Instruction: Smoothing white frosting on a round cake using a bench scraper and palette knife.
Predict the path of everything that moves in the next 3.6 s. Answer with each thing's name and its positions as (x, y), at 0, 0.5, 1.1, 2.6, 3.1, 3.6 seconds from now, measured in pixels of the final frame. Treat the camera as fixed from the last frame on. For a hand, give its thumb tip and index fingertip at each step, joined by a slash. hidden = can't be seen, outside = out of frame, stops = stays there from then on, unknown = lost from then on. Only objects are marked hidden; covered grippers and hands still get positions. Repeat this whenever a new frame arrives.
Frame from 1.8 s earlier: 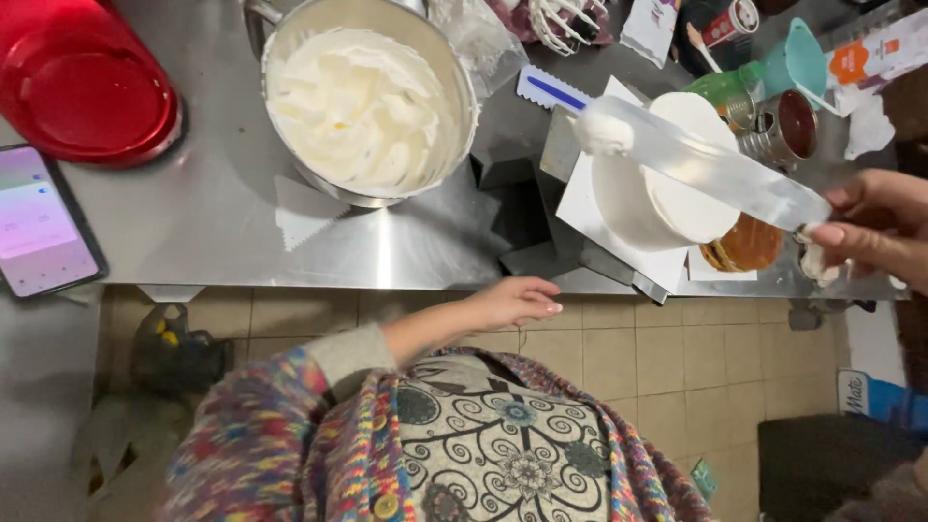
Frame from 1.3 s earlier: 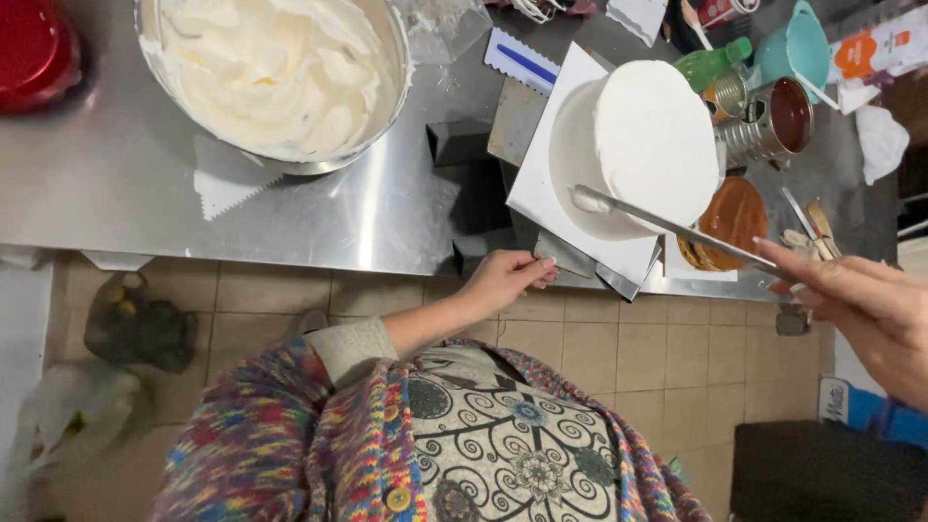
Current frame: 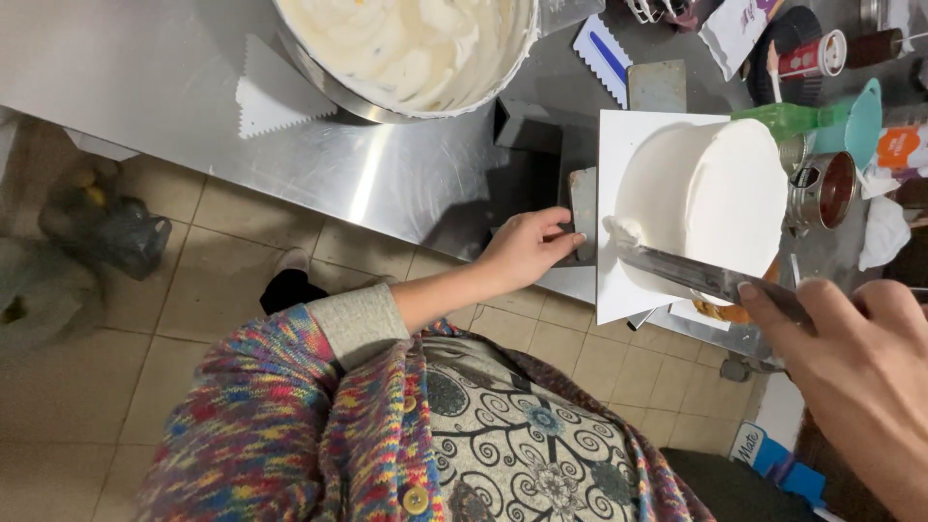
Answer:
palette knife with wooden handle: (713, 281) (729, 245) (737, 192) (776, 118) (705, 252) (703, 217)
white frosted cake on square board: (699, 207) (704, 210) (689, 205) (693, 199) (688, 203) (679, 200)
metal cake turntable: (583, 215) (586, 213) (568, 216) (572, 229) (574, 181) (582, 130)
left hand: (582, 238)/(576, 234) (586, 240)/(576, 232) (583, 263)/(570, 251) (588, 277)/(579, 258) (565, 217)/(558, 208) (563, 243)/(557, 240)
right hand: (808, 341)/(768, 293) (808, 310)/(778, 263) (838, 252)/(800, 200) (839, 195)/(789, 164) (815, 312)/(759, 263) (789, 268)/(763, 229)

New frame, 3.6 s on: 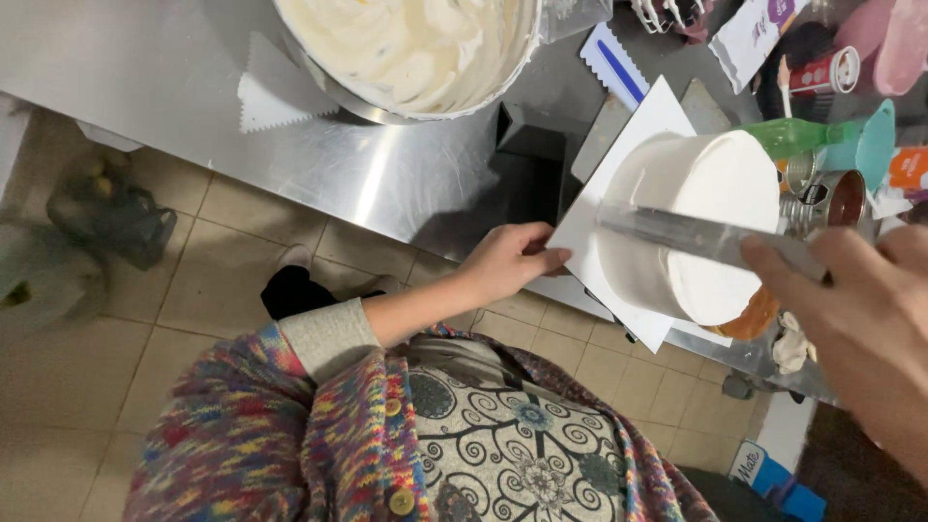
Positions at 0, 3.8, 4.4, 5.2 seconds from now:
palette knife with wooden handle: (710, 239) (618, 61) (522, 52) (795, 242)
metal cake turntable: (592, 157) (578, 209) stops
left hand: (569, 259)/(563, 254) (577, 296)/(589, 259) (576, 298)/(589, 262) (576, 286)/(581, 257)
right hand: (796, 296)/(771, 255) (750, 69)/(651, 18) (624, 46)/(595, 24) (925, 284)/(860, 248)

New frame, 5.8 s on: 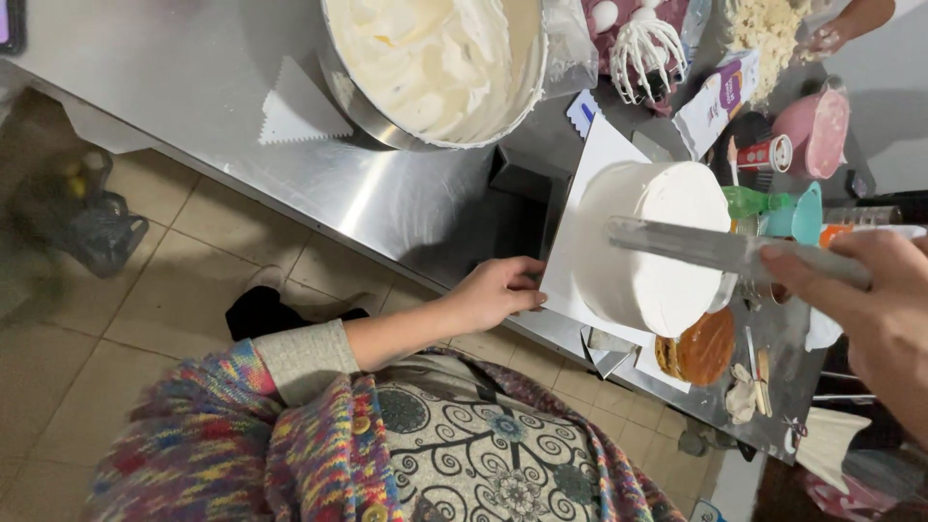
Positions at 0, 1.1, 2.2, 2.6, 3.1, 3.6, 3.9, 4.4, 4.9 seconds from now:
palette knife with wooden handle: (722, 251) (628, 157) (790, 211) (732, 255) (731, 191) (707, 255) (762, 138) (574, 131) (493, 94)
white frosted cake on square board: (651, 246) (652, 250) (660, 231) (659, 222) (662, 236) (660, 240) (662, 236) (659, 238) (656, 242)
metal cake turntable: (554, 225) (587, 328) (594, 323) (585, 308) (582, 314) stops
left hand: (543, 299)/(549, 275) (532, 268)/(544, 251) (528, 265)/(534, 228) (565, 312)/(569, 278) (567, 316)/(572, 290) (561, 312)/(568, 289) (563, 320)/(567, 297) (558, 328)/(566, 296) (567, 339)/(570, 293)
right hand: (841, 292)/(779, 251) (755, 204)/(694, 163) (860, 263)/(843, 216) (880, 298)/(786, 253) (845, 226)/(783, 201) (829, 310)/(758, 259) (830, 205)/(764, 177) (726, 163)/(634, 104) (541, 86)/(519, 71)

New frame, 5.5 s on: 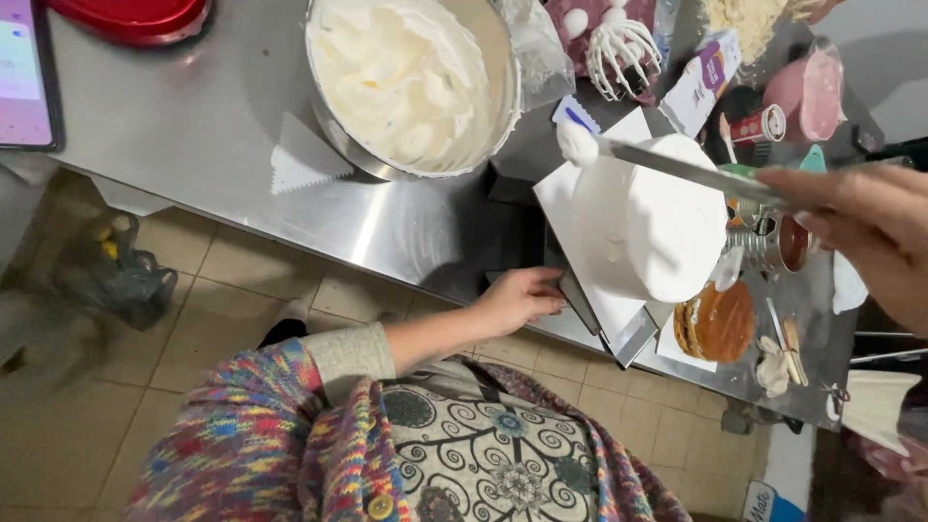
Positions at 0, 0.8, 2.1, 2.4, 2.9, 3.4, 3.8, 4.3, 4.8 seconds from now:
palette knife with wooden handle: (696, 174) (662, 247) (667, 236) (670, 183) (666, 231) (668, 232) (678, 171) (680, 209) (678, 229)
white frosted cake on square board: (648, 219) (661, 218) (663, 208) (661, 212) (664, 207) (663, 201) (664, 204) stops
metal cake turntable: (577, 302) (568, 288) (561, 281) (560, 281) (558, 282) (552, 256) (552, 229) (559, 199) (567, 288)
left hand: (562, 306)/(566, 275) (562, 276)/(565, 257) (561, 278)/(562, 257) (562, 280)/(563, 258) (560, 278)/(560, 257) (563, 262)/(552, 263) (567, 290)/(565, 276) (570, 278)/(569, 265) (560, 286)/(562, 273)
right hand: (804, 224)/(761, 187) (749, 313)/(694, 248) (769, 263)/(702, 223) (763, 209)/(710, 176) (772, 254)/(710, 222) (765, 266)/(709, 229) (759, 189)/(720, 167) (769, 234)/(718, 198) (775, 271)/(715, 224)

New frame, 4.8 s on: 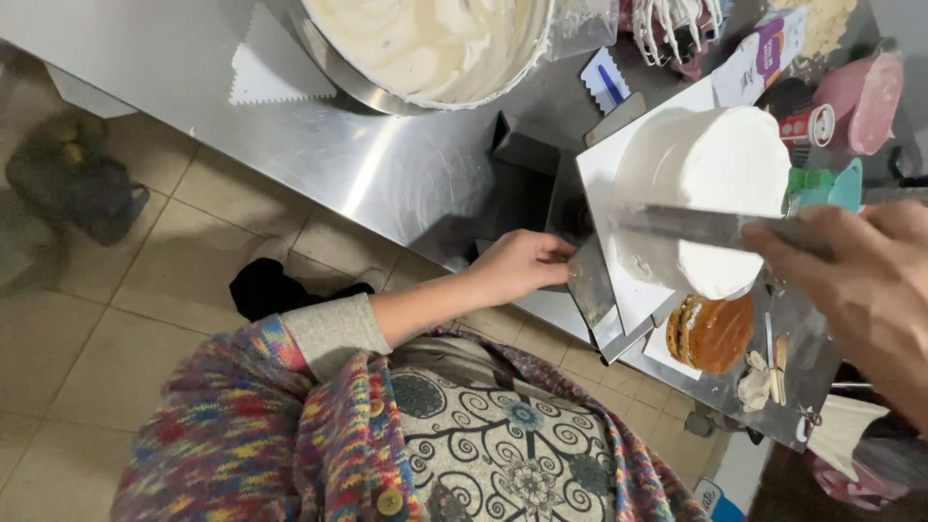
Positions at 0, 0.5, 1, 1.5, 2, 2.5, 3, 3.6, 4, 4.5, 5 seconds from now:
palette knife with wooden handle: (713, 228) (715, 260) (711, 260) (697, 299) (687, 343) (664, 300) (584, 187) (494, 220) (557, 218) stops
white frosted cake on square board: (699, 200) (702, 220) (697, 228) (686, 241) (673, 248) (702, 263) (702, 263) (702, 263) (702, 263) (702, 263) (682, 235)
metal cake turntable: (587, 280) (583, 222) (589, 175) (572, 268) (562, 231) (600, 293) (600, 293) (600, 293) (600, 293) (600, 293) (582, 299)
metal bench scraper: (624, 345) (624, 345) (624, 345) (624, 345) (624, 345) (624, 345) (624, 345) (624, 345) (624, 345) (661, 353) (727, 429)
left hand: (573, 277)/(576, 263) (579, 233)/(560, 245) (570, 257)/(579, 238) (561, 243)/(571, 216) (555, 252)/(564, 240) (543, 278)/(557, 250) (493, 289)/(505, 274) (441, 279)/(451, 276) (461, 262)/(468, 260) (580, 179)/(573, 171) (596, 143)/(597, 121)
right hand: (816, 284)/(757, 226) (816, 302)/(762, 255) (816, 303)/(762, 255) (794, 349)/(735, 286) (765, 389)/(721, 342) (737, 377)/(711, 319) (566, 275)/(576, 226) (471, 239)/(482, 214) (512, 344)/(508, 330) (613, 352)/(623, 361) (652, 424)/(664, 402)

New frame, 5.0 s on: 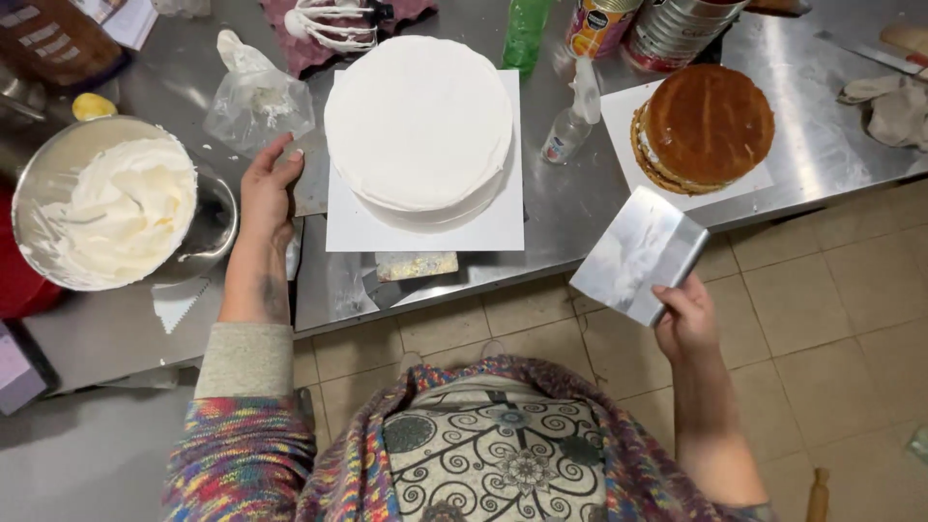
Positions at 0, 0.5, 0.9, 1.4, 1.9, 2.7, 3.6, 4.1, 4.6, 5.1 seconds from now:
white frosted cake on square board: (419, 133) (425, 123) (431, 133) (405, 135) (390, 124) (400, 160) (344, 149) (357, 124) (351, 124) (369, 119)
metal cake turntable: (416, 265) (435, 255) (427, 265) (395, 266) (411, 253) (403, 280) (380, 267) (431, 240) (394, 261) (412, 255)
metal bench scraper: (638, 257) (585, 225) (556, 226) stops
small clear spray bottle: (571, 123) (571, 123) (571, 123) (605, 195) (518, 323) (588, 320) (594, 250) (628, 178) (559, 109) (571, 121)
left hand: (298, 157)/(295, 138) (303, 163)/(294, 142) (289, 221)/(310, 221) (342, 273)/(351, 257) (372, 275)/(379, 263) (356, 295)/(365, 285) (340, 312)/(343, 276) (306, 274)/(308, 235) (265, 244)/(272, 222) (244, 196)/(266, 198)
right hand: (657, 287)/(659, 250) (602, 236)/(601, 223) (572, 156)/(621, 104) (578, 209)/(588, 158) (511, 333)/(503, 311) (573, 332)/(563, 309) (575, 273)/(559, 238) (606, 203)/(585, 163) (534, 113)/(556, 62) (574, 239)/(606, 227)

